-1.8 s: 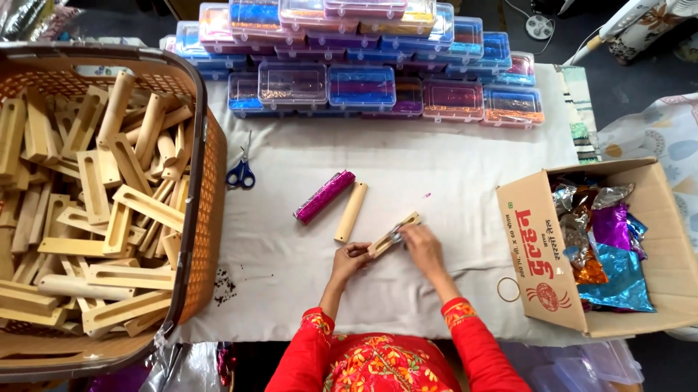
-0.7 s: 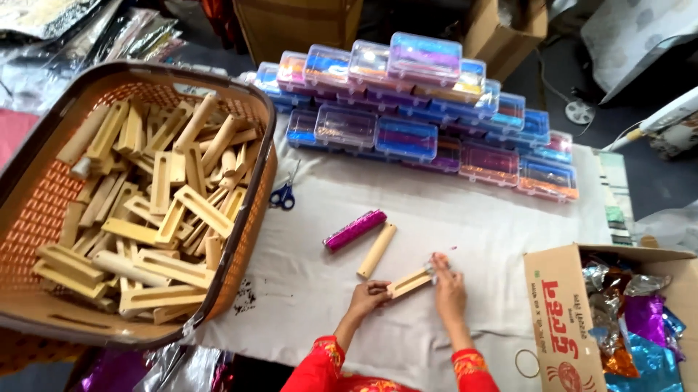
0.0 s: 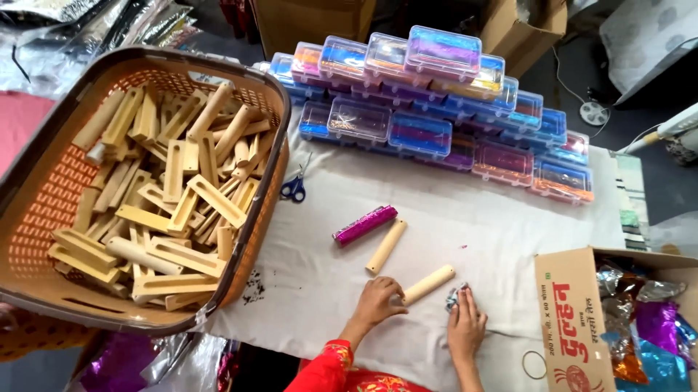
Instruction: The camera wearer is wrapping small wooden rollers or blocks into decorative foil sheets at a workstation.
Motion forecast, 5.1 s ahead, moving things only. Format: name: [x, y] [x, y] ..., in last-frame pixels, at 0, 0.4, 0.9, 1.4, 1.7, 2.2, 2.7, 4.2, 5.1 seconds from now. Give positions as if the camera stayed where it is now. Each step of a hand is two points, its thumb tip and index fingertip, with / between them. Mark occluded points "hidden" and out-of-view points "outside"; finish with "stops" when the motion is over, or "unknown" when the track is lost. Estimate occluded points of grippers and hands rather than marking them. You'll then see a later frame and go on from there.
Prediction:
slotted wooden block: [428, 284] [428, 278] [427, 276] [427, 279] [419, 284] [421, 285] [430, 291] [446, 275] [479, 268]
slotted wooden block: [386, 246] [386, 246] [386, 246] [386, 246] [386, 246] [386, 246] [386, 246] [386, 246] [417, 278]
small crumpled grey-blue cloth: [455, 298] [455, 298] [396, 282] [398, 286] [444, 275] [449, 285] [461, 294] [465, 295] [455, 295]
left hand: [405, 313]/[400, 297] [406, 293]/[403, 280] [393, 285]/[396, 280] [393, 285]/[396, 282] [394, 286]/[398, 282] [396, 288]/[399, 284] [399, 299]/[401, 296] [388, 296]/[386, 281] [398, 295]/[396, 282]
right hand: [455, 307]/[461, 290] [456, 306]/[461, 289] [415, 297]/[407, 273] [407, 298]/[399, 279] [451, 282]/[442, 265] [454, 286]/[448, 270] [456, 312]/[463, 291] [468, 297]/[469, 285] [458, 309]/[456, 291]

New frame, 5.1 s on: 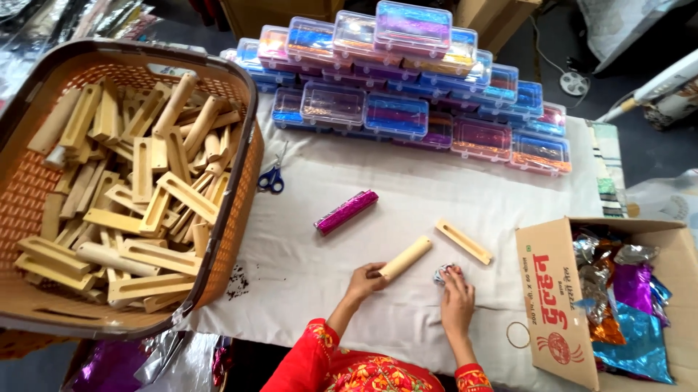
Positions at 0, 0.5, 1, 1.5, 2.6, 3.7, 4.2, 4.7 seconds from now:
slotted wooden block: [406, 259] [402, 267] [407, 264] [410, 262] [400, 261] [402, 271] [409, 268] [400, 275]
small crumpled grey-blue cloth: [443, 274] [419, 249] [413, 253] [390, 273] [442, 269] [407, 261] [396, 269] [404, 267]
right hand: [447, 288]/[444, 270] [433, 268]/[422, 239] [426, 269]/[414, 246] [402, 284]/[393, 263] [445, 278]/[446, 261] [411, 274]/[411, 265] [407, 281]/[401, 269] [407, 275]/[407, 267]

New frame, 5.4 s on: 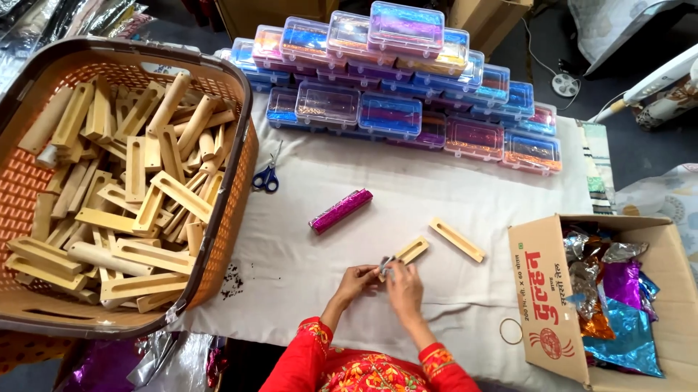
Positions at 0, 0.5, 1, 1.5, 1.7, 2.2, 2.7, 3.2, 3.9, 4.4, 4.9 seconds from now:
small crumpled grey-blue cloth: [386, 267] [404, 258] [378, 270] [403, 258] [388, 268] [383, 271] [387, 279] [386, 277] [425, 242] [411, 251] [382, 262]
left hand: [377, 269]/[382, 268] [379, 270]/[383, 268] [375, 269]/[381, 268] [378, 269]/[382, 268] [378, 270]/[382, 267] [377, 271]/[381, 268] [377, 273]/[381, 270] [377, 272]/[381, 268] [378, 272]/[382, 268] [393, 286]/[380, 271] [373, 264]/[380, 263]
right hand: [389, 273]/[391, 266] [404, 262]/[406, 255] [398, 278]/[393, 259] [412, 281]/[401, 256] [406, 288]/[388, 265] [397, 294]/[384, 269] [396, 283]/[393, 272] [394, 279]/[393, 269] [428, 260]/[421, 239] [417, 267]/[411, 248] [396, 284]/[386, 259]

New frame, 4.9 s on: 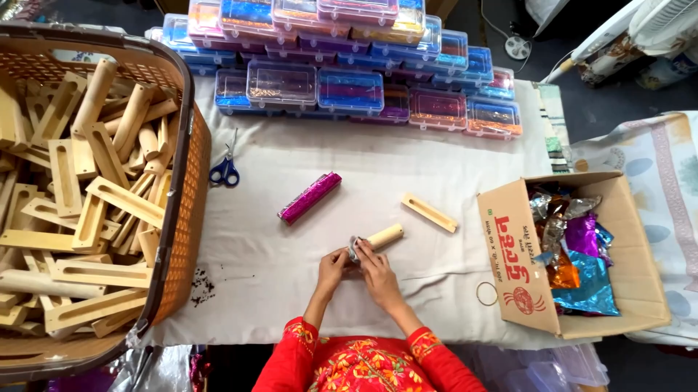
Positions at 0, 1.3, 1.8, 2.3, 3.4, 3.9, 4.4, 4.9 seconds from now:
small crumpled grey-blue cloth: [356, 248] [374, 236] [361, 238] [357, 242] [359, 257] [359, 241] [352, 245] [380, 224]
left hand: [346, 250]/[353, 248] [356, 264]/[350, 248] [346, 246]/[352, 249] [345, 248]/[351, 248] [348, 250]/[354, 249] [345, 250]/[352, 251] [348, 248]/[353, 244] [363, 265]/[350, 237]
right hand: [372, 267]/[359, 244] [387, 253]/[374, 231] [378, 256]/[370, 236] [373, 263]/[358, 238] [371, 260]/[362, 250] [374, 260]/[362, 236] [363, 260]/[353, 239] [385, 239]/[379, 221]

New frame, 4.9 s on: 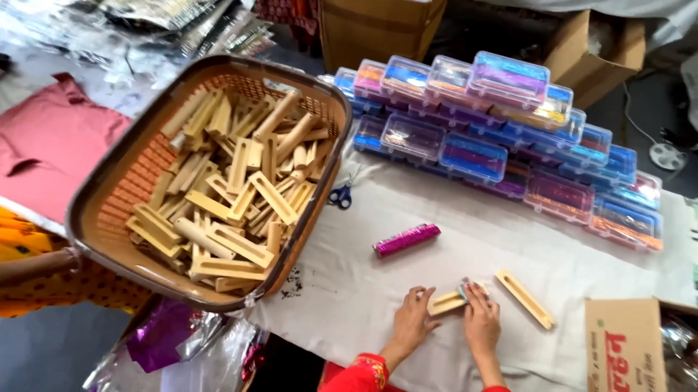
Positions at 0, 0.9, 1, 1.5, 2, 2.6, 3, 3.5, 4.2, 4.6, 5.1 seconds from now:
small crumpled grey-blue cloth: [465, 290] [465, 284] [458, 287] [467, 281] [460, 298] [470, 302] [457, 305] [433, 304] [437, 299] [449, 296] [461, 293]
left hand: [439, 323]/[433, 291] [423, 307]/[424, 306] [425, 308]/[426, 306] [423, 302]/[424, 299] [434, 319]/[424, 285] [434, 320]/[431, 295] [432, 320]/[431, 304] [425, 308]/[428, 315] [432, 320]/[429, 305] [437, 307]/[437, 305] [427, 300]/[432, 302]
right hand: [467, 306]/[465, 286] [474, 299]/[468, 277] [464, 307]/[457, 279] [478, 299]/[466, 273] [472, 323]/[464, 293] [476, 315]/[471, 297] [464, 312]/[464, 303] [440, 325]/[442, 302] [446, 321]/[439, 297] [457, 312]/[455, 294] [460, 306]/[462, 296]

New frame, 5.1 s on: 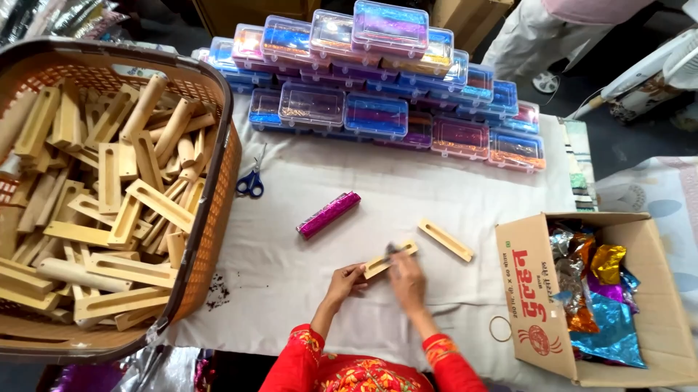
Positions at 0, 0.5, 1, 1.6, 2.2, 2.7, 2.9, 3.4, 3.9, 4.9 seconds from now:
small crumpled grey-blue cloth: [392, 252] [401, 253] [406, 257] [365, 268] [368, 265] [381, 256] [374, 262] [383, 256] [392, 262] hidden
right hand: [393, 264]/[393, 254] [402, 260]/[402, 253] [410, 260]/[409, 255] [382, 278]/[375, 257] [376, 288]/[369, 263] [390, 274]/[381, 252] [385, 279]/[374, 258] [387, 269]/[385, 258] [397, 266]/[395, 258] [459, 261]/[474, 244]

